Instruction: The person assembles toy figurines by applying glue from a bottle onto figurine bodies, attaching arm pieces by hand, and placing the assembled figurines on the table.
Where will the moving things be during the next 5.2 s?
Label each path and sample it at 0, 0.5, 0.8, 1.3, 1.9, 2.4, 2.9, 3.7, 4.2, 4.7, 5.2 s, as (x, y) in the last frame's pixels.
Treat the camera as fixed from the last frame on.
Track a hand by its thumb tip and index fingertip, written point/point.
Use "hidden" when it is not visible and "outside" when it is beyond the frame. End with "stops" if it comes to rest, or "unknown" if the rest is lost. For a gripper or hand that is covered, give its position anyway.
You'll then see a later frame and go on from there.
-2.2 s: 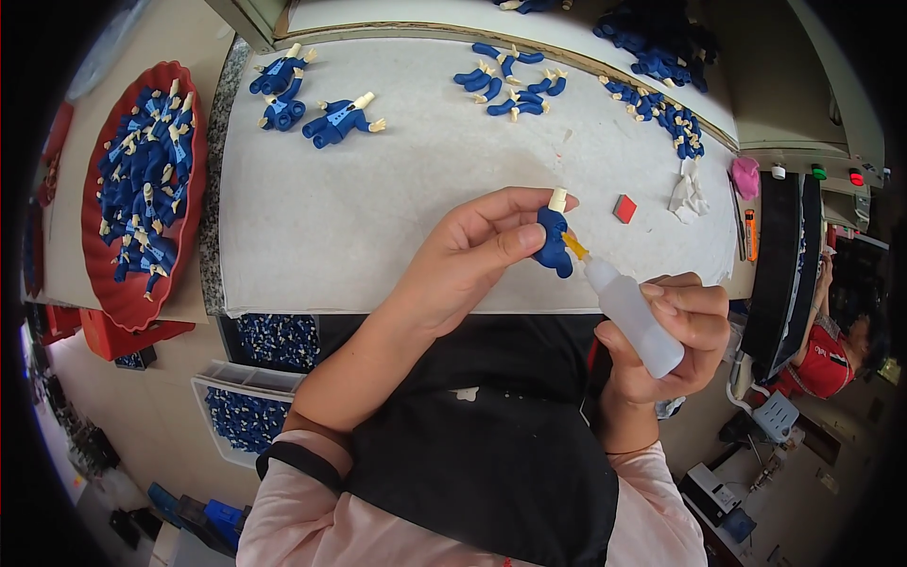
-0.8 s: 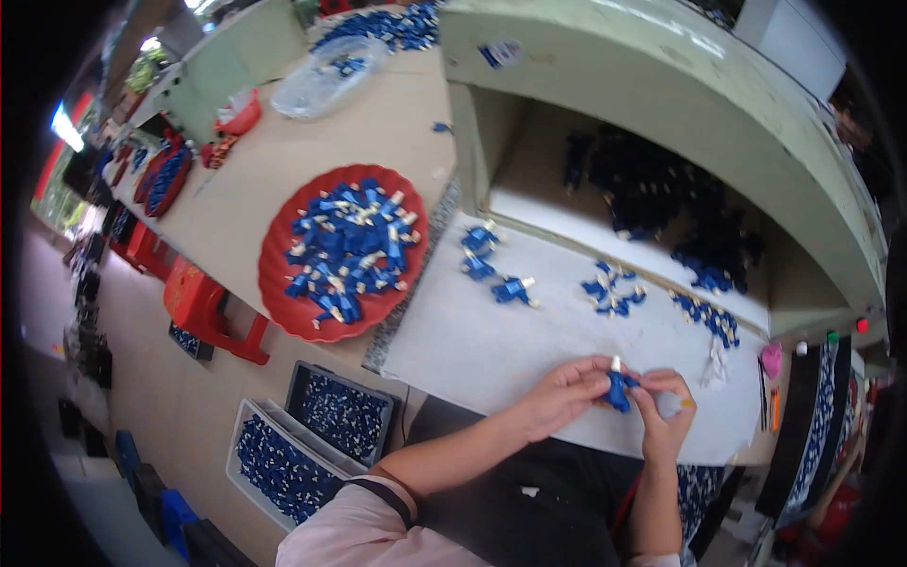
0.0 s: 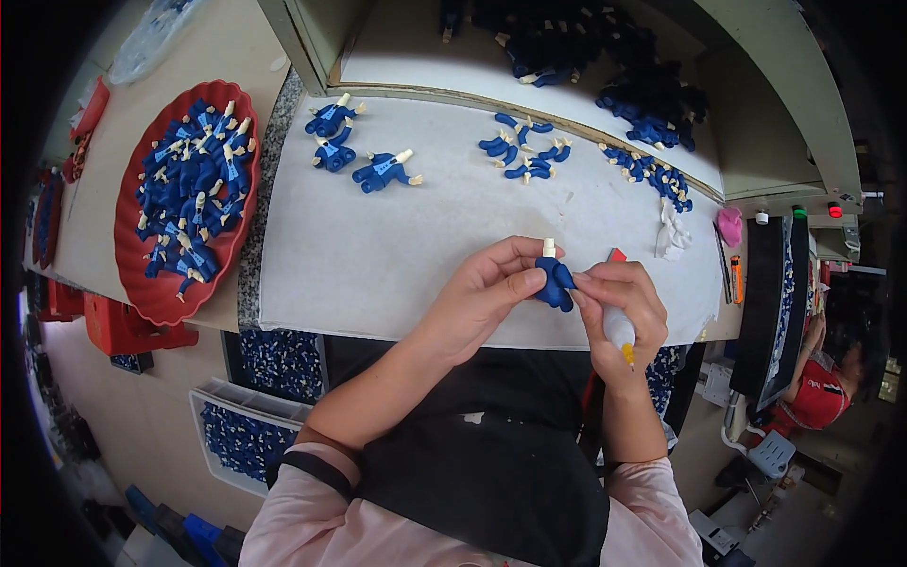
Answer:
glue bottle with yellow nozzle: (619, 327) (614, 329) (610, 332) (606, 344) (600, 351) (600, 354) (602, 353) (630, 336) (614, 336) (597, 329) (591, 336)
blue figurine arm: (564, 278) (561, 277) (561, 278) (560, 281) (555, 281) (555, 284) (557, 284) (525, 285) (542, 290) stops
left hand: (538, 272)/(553, 249) (539, 276)/(557, 248) (540, 276)/(557, 251) (543, 283)/(556, 255) (541, 287)/(555, 261) (543, 288)/(555, 263) (543, 291)/(556, 266) (512, 273)/(548, 246) (530, 280)/(548, 252) unknown
right hand: (573, 292)/(580, 278) (570, 290)/(577, 276) (572, 291)/(574, 275) (579, 300)/(576, 281) (574, 307)/(569, 285) (574, 310)/(570, 290) (576, 311)/(571, 290) (573, 322)/(613, 294) (561, 335)/(597, 294) (555, 308)/(570, 300) (542, 326)/(569, 298)

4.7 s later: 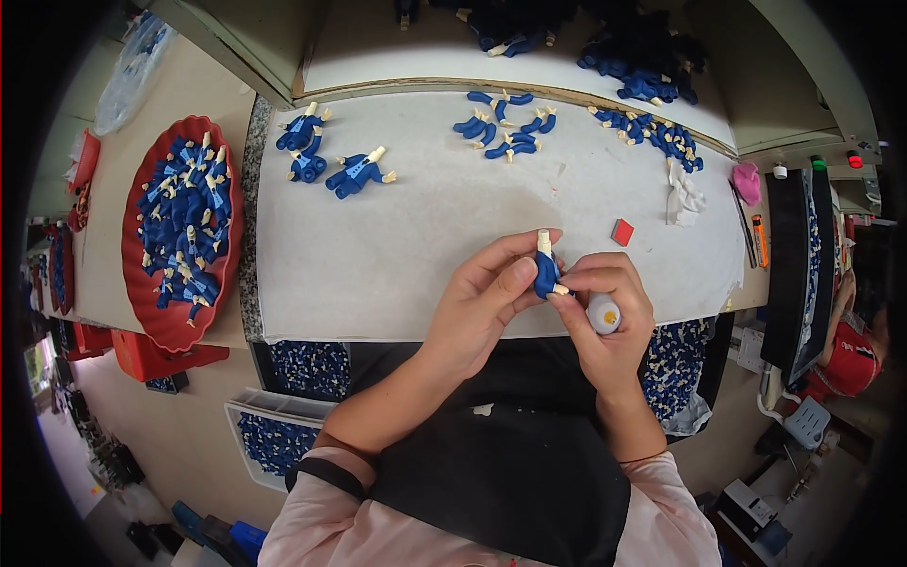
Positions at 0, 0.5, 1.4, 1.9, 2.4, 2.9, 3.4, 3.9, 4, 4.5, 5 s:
glue bottle with yellow nozzle: (604, 313) (597, 321) (592, 258) (590, 258) (589, 257) (629, 277) (654, 288) (626, 329) (619, 332) stops
blue figurine body: (546, 269) (549, 281) (548, 284) (544, 282) (544, 280) (543, 271) (534, 272) stops
right hand: (557, 293)/(570, 284) (543, 314)/(569, 282) (549, 270)/(568, 256) (545, 269)/(566, 256) (541, 268)/(563, 258) (588, 278)/(602, 255) (633, 302)/(652, 267) (579, 348)/(643, 310) (572, 347)/(631, 311) stops

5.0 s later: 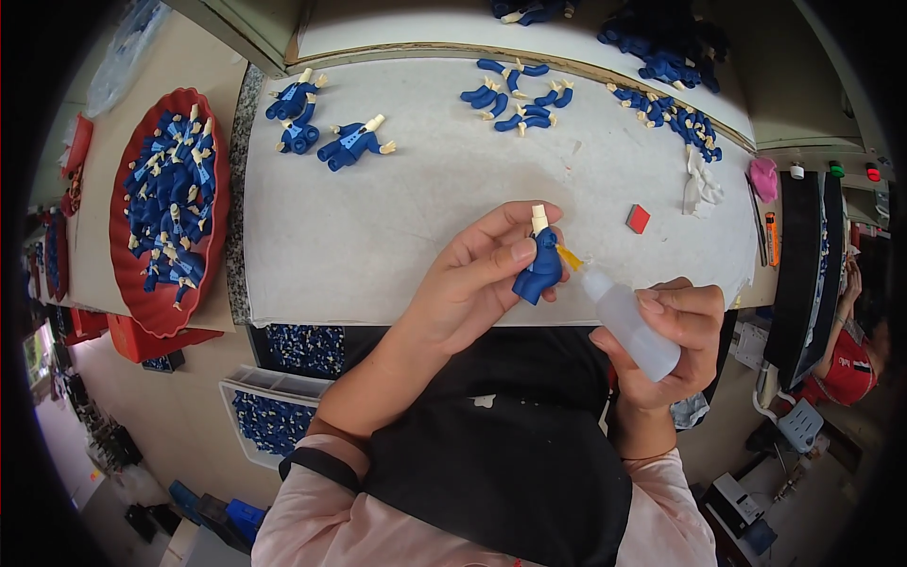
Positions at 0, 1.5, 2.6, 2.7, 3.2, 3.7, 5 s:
glue bottle with yellow nozzle: (631, 325) (638, 326) (602, 90) (602, 95) (676, 247) (650, 302) (645, 303)
blue figurine body: (540, 261) (550, 255) (529, 248) (534, 249) (556, 257) (570, 264) (572, 269)
blue figurine arm: hidden (528, 238) hidden hidden hidden (548, 247) (552, 259)
blue figurine arm: (564, 98) (564, 98) (567, 93) (571, 96) (610, 236) (587, 263) (583, 264)
left hand: (528, 246)/(558, 212) (544, 253)/(556, 218) (509, 238)/(528, 198) unknown
right hand: (580, 340)/(643, 306) (590, 337)/(649, 305) (567, 102)/(580, 85) (568, 109)/(578, 92) (616, 244)/(624, 220) (599, 280)/(614, 257) (610, 283)/(617, 260)

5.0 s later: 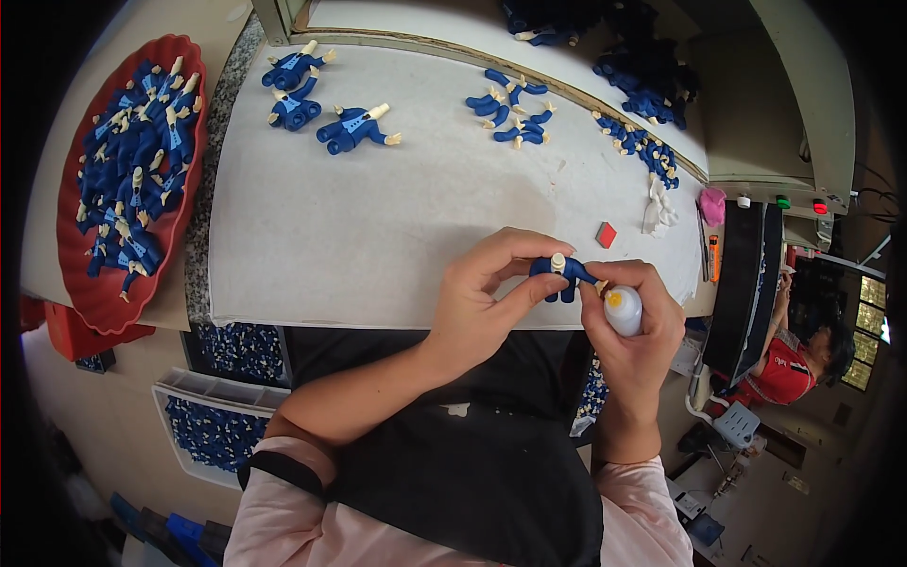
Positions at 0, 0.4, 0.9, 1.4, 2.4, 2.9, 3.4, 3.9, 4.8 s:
glue bottle with yellow nozzle: (622, 309) (627, 304) (615, 303) (621, 270) (579, 308) (584, 317) (655, 291) (624, 288) (620, 278)
blue figurine arm: (581, 272) (582, 270) (575, 271) (576, 256) (567, 254) (573, 255) (584, 256) (593, 263) (593, 263)
left hand: (557, 286)/(565, 252) (557, 283)/(565, 248) (554, 282)/(562, 248) (557, 272)/(561, 236) (556, 272)/(559, 235) (555, 270)/(561, 234) (558, 271)/(564, 237) (558, 270)/(564, 233) (555, 277)/(565, 241)
right hand: (589, 291)/(600, 271) (583, 295)/(592, 267) (580, 294)/(590, 268) (583, 270)/(585, 257) (584, 272)/(589, 254) (585, 281)/(588, 259) (612, 257)/(629, 250) (583, 275)/(589, 254) (578, 272)/(582, 257)

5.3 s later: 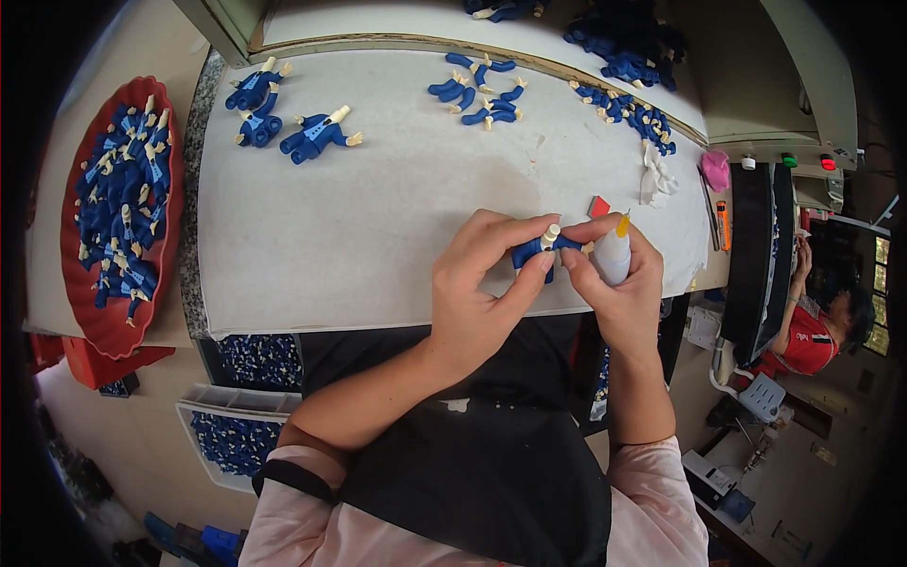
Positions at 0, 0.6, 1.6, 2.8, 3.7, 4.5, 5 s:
glue bottle with yellow nozzle: (612, 255) (611, 255) (617, 276) (590, 283) (596, 298) (605, 274) (578, 268)
blue figurine body: (544, 251) (544, 250) (547, 253) (545, 240) (567, 256) (557, 244) (527, 257)
blue figurine arm: (522, 251) (521, 252) (525, 248) hidden (551, 267) (543, 241) (510, 262)
blue figurine arm: (571, 244) (569, 243) (572, 250) (541, 222) (557, 244) (583, 241) (551, 248)
right hand: (565, 255)/(570, 235) (565, 255)/(569, 235) (572, 266)/(576, 243) (535, 284)/(571, 231) (545, 284)/(571, 245) (562, 257)/(575, 236) (546, 252)/(553, 239)

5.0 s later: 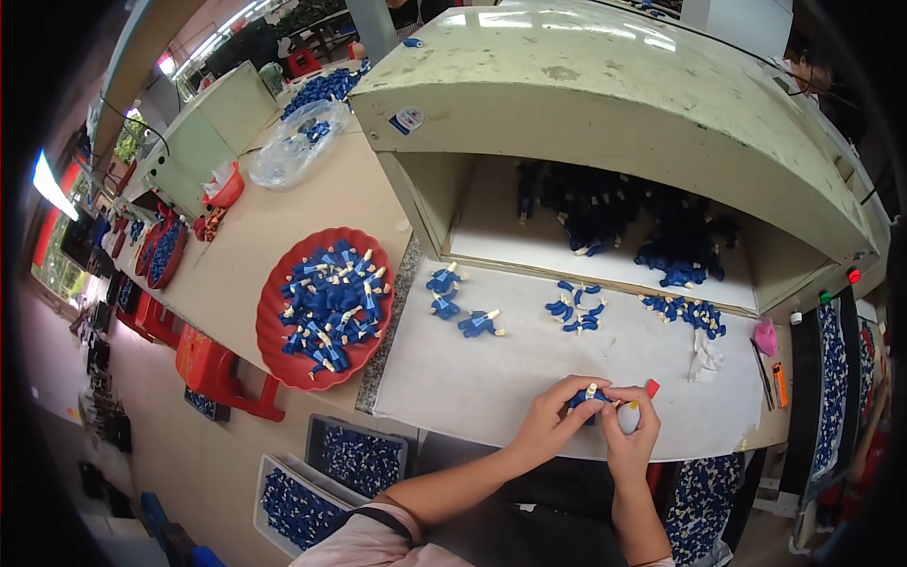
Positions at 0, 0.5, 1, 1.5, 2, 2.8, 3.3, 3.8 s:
glue bottle with yellow nozzle: (628, 417) (699, 407) (724, 401) (710, 410) (639, 420) (670, 426) (634, 434) (628, 434)
blue figurine body: (588, 403) (494, 331) (495, 327) (496, 323) stops
blue figurine arm: (574, 401) hidden hidden hidden (492, 313) stops
blue figurine arm: (604, 398) (512, 339) (512, 332) (512, 325) stops
blue figurine body: hidden hidden hidden (606, 229) (597, 399) (590, 397) (590, 393) hidden
left hand: (595, 403)/(602, 384) (513, 332)/(509, 317) (592, 238)/(599, 220) (601, 241)/(615, 224) (591, 398)/(601, 381) (574, 391)/(597, 371) (575, 387)/(592, 369) unknown
right hand: (607, 405)/(612, 397) (679, 391)/(686, 388) (711, 391)/(721, 377) (692, 402)/(708, 383) (604, 415)/(618, 399) (643, 435)/(682, 417) (600, 445)/(644, 425) (596, 444)/(638, 422)

